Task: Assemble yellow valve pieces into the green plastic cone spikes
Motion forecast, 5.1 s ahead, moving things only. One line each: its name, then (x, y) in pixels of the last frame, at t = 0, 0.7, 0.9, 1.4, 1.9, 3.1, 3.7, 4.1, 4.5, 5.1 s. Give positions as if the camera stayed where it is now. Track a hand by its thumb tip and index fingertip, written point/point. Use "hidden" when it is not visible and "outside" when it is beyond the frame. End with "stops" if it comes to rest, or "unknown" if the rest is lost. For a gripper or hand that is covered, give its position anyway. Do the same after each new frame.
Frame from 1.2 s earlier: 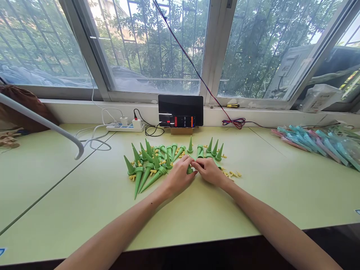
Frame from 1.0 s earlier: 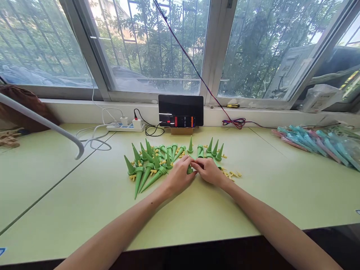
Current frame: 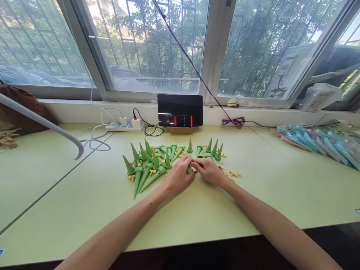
green plastic cone spike: (190, 170) (189, 170) (189, 171) (189, 171) (189, 171) (189, 171) (189, 170) (189, 171) (190, 170) (194, 177)
left hand: (195, 170)/(196, 167) (195, 171)/(196, 167) (195, 171)/(196, 167) (194, 171)/(196, 168) (194, 171)/(196, 167) (194, 171)/(197, 167) (195, 172)/(197, 167) (195, 172)/(196, 167) (196, 171)/(198, 163) (201, 183)/(205, 176)
right hand: (192, 163)/(200, 171) (191, 163)/(199, 172) (191, 163)/(199, 172) (191, 163)/(199, 172) (191, 163)/(199, 172) (191, 163)/(198, 172) (191, 163)/(198, 172) (191, 163)/(200, 172) (197, 154)/(200, 165) (194, 159)/(198, 165)

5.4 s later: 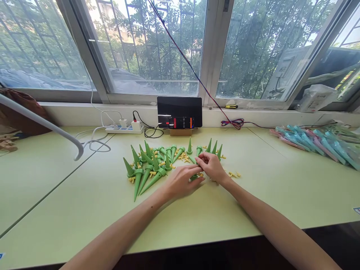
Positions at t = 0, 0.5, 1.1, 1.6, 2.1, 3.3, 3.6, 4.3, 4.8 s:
green plastic cone spike: (195, 175) (199, 164) (194, 164) (193, 172) hidden (208, 166) (208, 166) (208, 166) (206, 170)
left hand: (202, 178)/(203, 178) (198, 167)/(201, 169) (195, 165)/(188, 176) (192, 163)/(186, 177) (192, 162)/(190, 175) (196, 166)/(184, 177) (196, 166)/(185, 177) stops
right hand: (195, 158)/(199, 163) (198, 154)/(201, 159) (194, 163)/(197, 165) (192, 168)/(198, 171) (202, 152)/(200, 154) (206, 148)/(206, 155) (207, 149)/(208, 155) (207, 148)/(205, 153) (207, 149)/(211, 157)

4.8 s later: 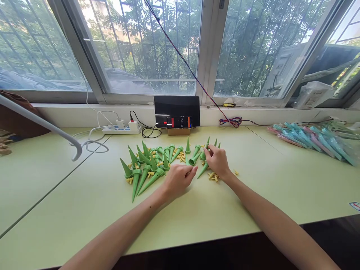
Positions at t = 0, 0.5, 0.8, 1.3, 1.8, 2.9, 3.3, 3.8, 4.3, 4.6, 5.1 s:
green plastic cone spike: (204, 169) (204, 169) (204, 170) (204, 171) (205, 173) (202, 179) stops
green plastic cone spike: (195, 158) (195, 158) (195, 158) (195, 158) (195, 158) (195, 158) (195, 158) (195, 158) (193, 162) (192, 164) (192, 166)
right hand: (205, 149)/(210, 156) (204, 149)/(207, 156) (203, 150)/(207, 157) (203, 150)/(209, 157) (203, 148)/(209, 156) (204, 149)/(203, 148) (203, 150)/(201, 150) (204, 150)/(202, 145) (196, 160)/(191, 156) (196, 161)/(191, 156) (194, 164)/(190, 159)

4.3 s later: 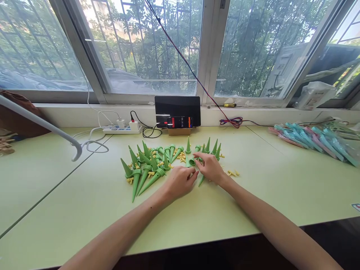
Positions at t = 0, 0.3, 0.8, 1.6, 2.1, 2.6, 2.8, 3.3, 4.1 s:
left hand: (196, 172)/(190, 183) (194, 171)/(191, 179) (191, 167)/(189, 174) (189, 166)/(189, 170) (192, 169)/(191, 171) (194, 169)/(191, 173) (194, 170)/(191, 173) stops

